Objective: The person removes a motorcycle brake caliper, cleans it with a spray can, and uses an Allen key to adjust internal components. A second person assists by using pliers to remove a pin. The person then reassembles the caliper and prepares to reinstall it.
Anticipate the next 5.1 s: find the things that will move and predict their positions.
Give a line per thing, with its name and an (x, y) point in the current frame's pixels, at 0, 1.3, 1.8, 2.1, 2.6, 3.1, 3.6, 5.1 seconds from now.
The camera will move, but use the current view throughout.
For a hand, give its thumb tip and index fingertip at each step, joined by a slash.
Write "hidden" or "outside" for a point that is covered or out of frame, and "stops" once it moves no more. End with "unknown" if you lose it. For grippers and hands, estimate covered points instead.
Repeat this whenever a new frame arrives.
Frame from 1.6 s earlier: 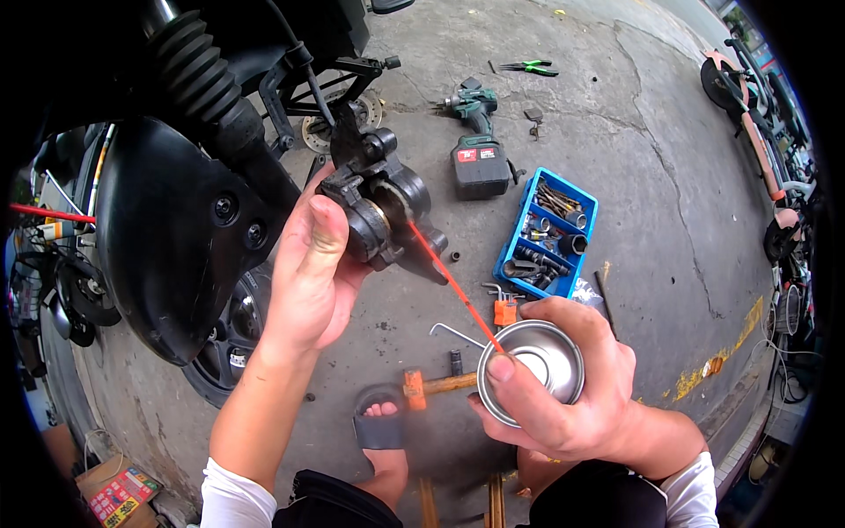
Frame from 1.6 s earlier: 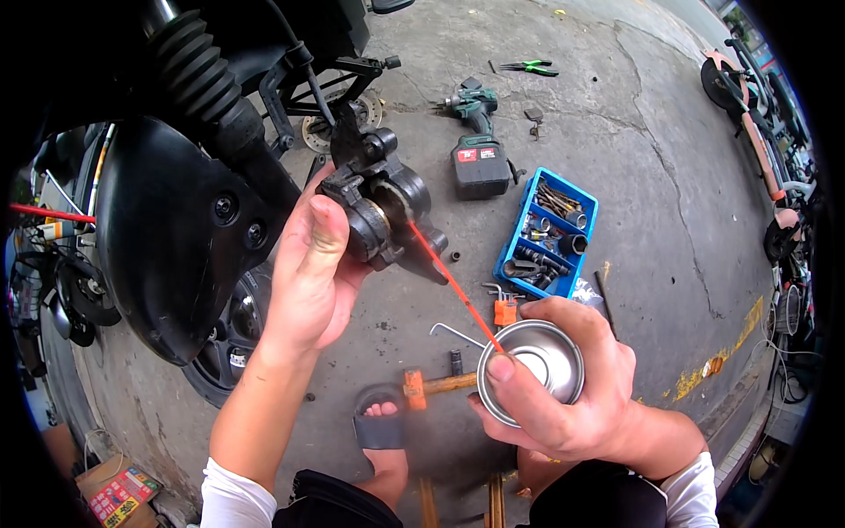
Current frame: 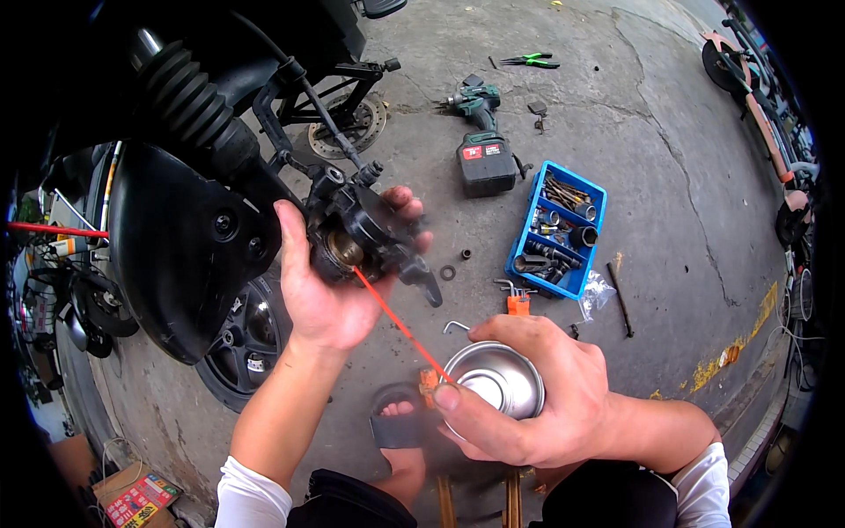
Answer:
black brake caliper: (362, 234) (360, 230) (362, 230) (352, 237) (355, 235) (338, 231) (335, 234) (377, 216)
spray can with red straw: (491, 388) (478, 370) (477, 371) (573, 357) (643, 317) (629, 316) (631, 315) (625, 318)
offset ring wrench: hidden hidden hidden hidden (591, 353) (591, 353) (591, 353) (436, 279)
left hand: (265, 208)/(382, 184) (280, 204)/(386, 186) (281, 202)/(386, 186) (270, 212)/(364, 194) (299, 204)/(365, 187) (287, 206)/(352, 187) (283, 204)/(351, 188) (288, 218)/(397, 182)
right hand: (437, 421)/(474, 342) (425, 406)/(458, 320) (441, 405)/(432, 342) (546, 395)/(584, 324) (639, 325)/(674, 287) (630, 331)/(658, 296) (632, 326)/(654, 294) (453, 333)/(463, 317)

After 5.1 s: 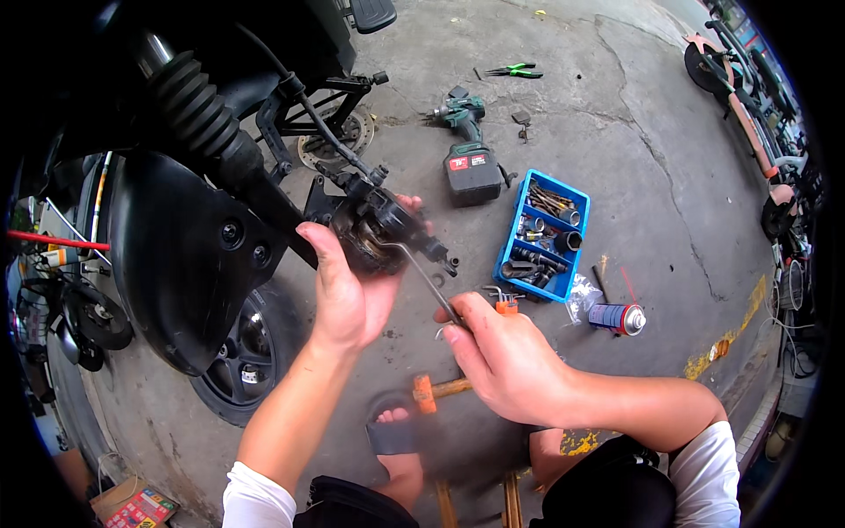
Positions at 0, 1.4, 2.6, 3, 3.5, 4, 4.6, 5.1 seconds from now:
black brake caliper: (374, 226) (367, 228) (363, 243) (359, 246) (361, 247) (352, 254) (344, 263) (347, 265)
offset ring wrench: (430, 285) (416, 284) (423, 303) (421, 301) (406, 308) (407, 345) (414, 406) (418, 396)
left hand: (290, 228)/(392, 193) (392, 268)/(357, 190) (392, 287)/(343, 198) (392, 292)/(342, 198) (346, 271)/(351, 196) (286, 221)/(375, 211) (313, 228)/(368, 190) (283, 227)/(364, 190)
right hand: (449, 336)/(457, 320) (446, 343)/(456, 325) (460, 339)/(427, 252) (459, 338)/(420, 251) (430, 363)/(424, 260) (428, 409)/(432, 318) (457, 437)/(440, 405) (456, 441)/(441, 404)

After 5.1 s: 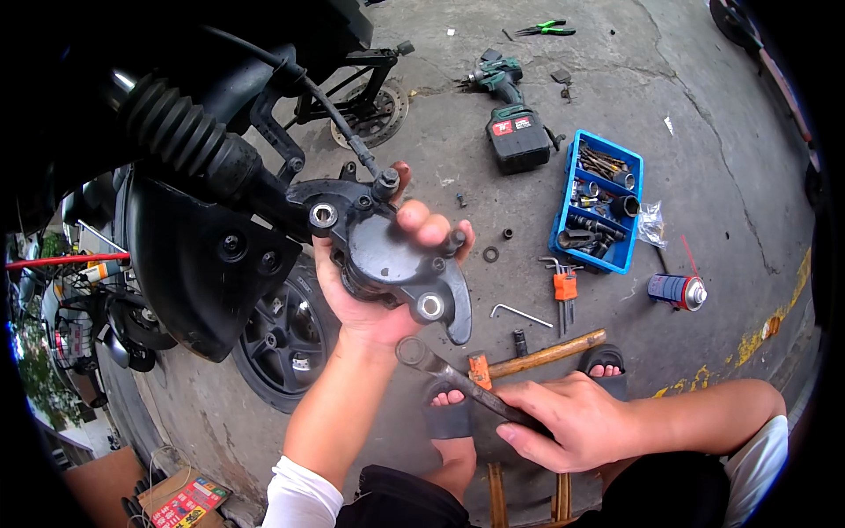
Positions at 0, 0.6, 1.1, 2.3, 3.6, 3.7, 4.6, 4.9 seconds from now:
black brake caliper: (383, 251) (408, 233) (418, 225) (404, 228) (389, 241) (384, 241) (370, 255) (371, 255)
offset ring wrench: (469, 387) (475, 309) (455, 308) (426, 299) (433, 308) (452, 320) (431, 306) (431, 303)
left hand: (308, 216)/(394, 166) (334, 203)/(408, 174) (343, 198)/(414, 174) (343, 204)/(392, 161) (321, 205)/(375, 174) (306, 214)/(374, 178) (322, 270)/(388, 171) (286, 232)/(385, 173)
right hand: (508, 437)/(493, 398) (496, 374)/(484, 348) (443, 356)/(448, 338) (403, 359)/(426, 335) (425, 370)/(428, 337) (459, 374)/(454, 328) (504, 364)/(479, 298) (506, 367)/(482, 300)

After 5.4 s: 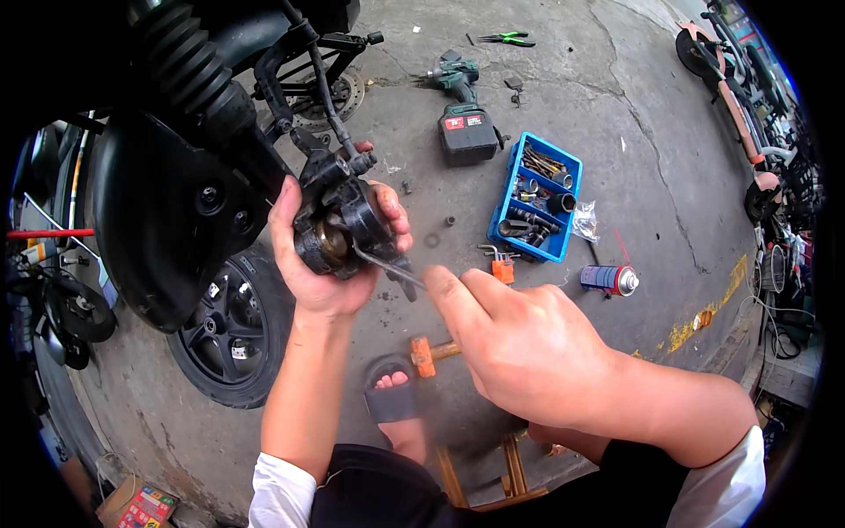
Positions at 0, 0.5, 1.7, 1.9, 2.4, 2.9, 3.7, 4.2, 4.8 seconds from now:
black brake caliper: (341, 222) (340, 224) (328, 227) (327, 227) (345, 218) (336, 208) (405, 167) stops
offset ring wrench: (405, 276) (410, 269) (404, 280) (402, 278) (452, 331) (542, 300) (548, 289) stops
left hand: (274, 179)/(366, 144) (283, 174)/(375, 150) (366, 274)/(303, 153) (368, 274)/(302, 152) (327, 279)/(307, 141) (282, 168)/(356, 157) (333, 138)/(410, 131) (356, 172)/(393, 161) (399, 182)/(396, 178)
right hand: (461, 349)/(449, 273) (484, 318)/(468, 273) (496, 323)/(455, 262) (504, 320)/(460, 261) (527, 363)/(502, 321) (556, 319)/(556, 309) (548, 320)/(548, 297) (432, 200)/(395, 218) (415, 197)/(400, 218)

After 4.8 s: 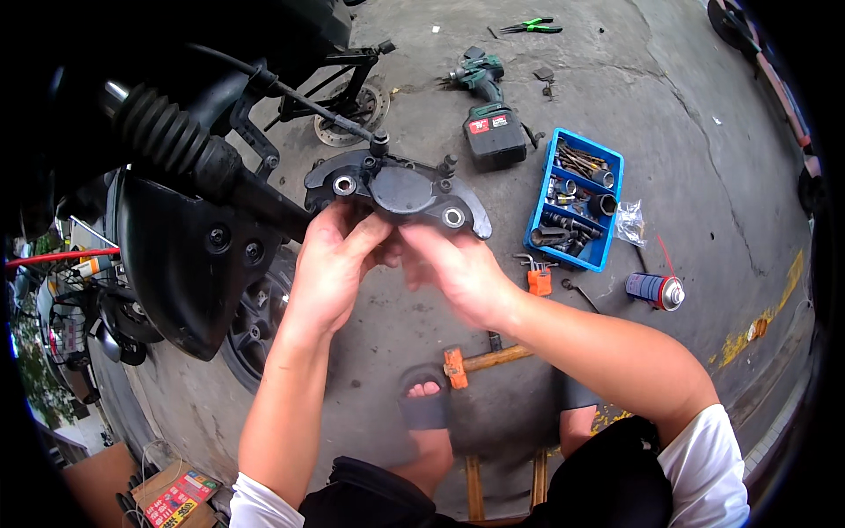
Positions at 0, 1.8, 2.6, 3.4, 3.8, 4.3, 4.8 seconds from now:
black brake caliper: (399, 195) (361, 209) (381, 203) (370, 231) (372, 229) (338, 228) (358, 224)
left hand: (385, 210)/(392, 202) (338, 215)/(351, 200) (340, 238)/(378, 197) (303, 238)/(348, 199) (299, 232)/(343, 201) (265, 233)/(304, 199) (302, 224)/(326, 201)
right hand: (405, 224)/(395, 244) (381, 233)/(374, 222) (387, 237)/(369, 249) (543, 349)/(544, 350) (541, 355)/(545, 352) (538, 362)/(541, 359) (529, 352)/(533, 350)

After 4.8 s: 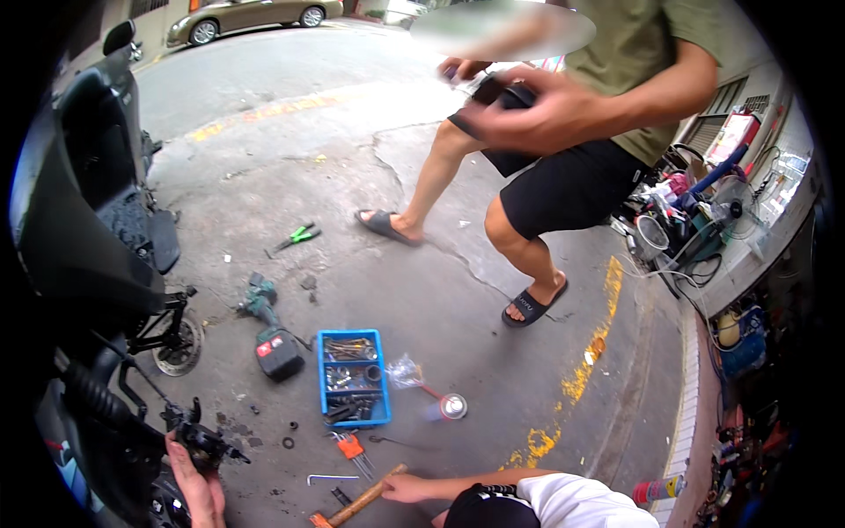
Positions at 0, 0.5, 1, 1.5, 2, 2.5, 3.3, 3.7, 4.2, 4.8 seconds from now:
black brake caliper: (202, 441) (203, 438) (195, 447) (197, 444) (199, 446) (196, 445) (189, 432) (186, 422) (202, 421) (191, 433)
left hand: (170, 444)/(178, 427) (169, 443)/(186, 427) (166, 449)/(182, 428) (167, 447)/(185, 428) (163, 448)/(186, 429) (165, 449)/(181, 429) (157, 425)/(178, 417) (158, 408)/(178, 407) (175, 404)/(197, 405) (161, 408)/(186, 410)
right hand: (380, 495)/(385, 492) (379, 499)/(378, 493) (381, 488)/(415, 278) (402, 478)/(381, 338) (376, 441)/(342, 346) (371, 430)/(364, 358) (460, 487)/(456, 478) (481, 494)/(472, 486) outside outside

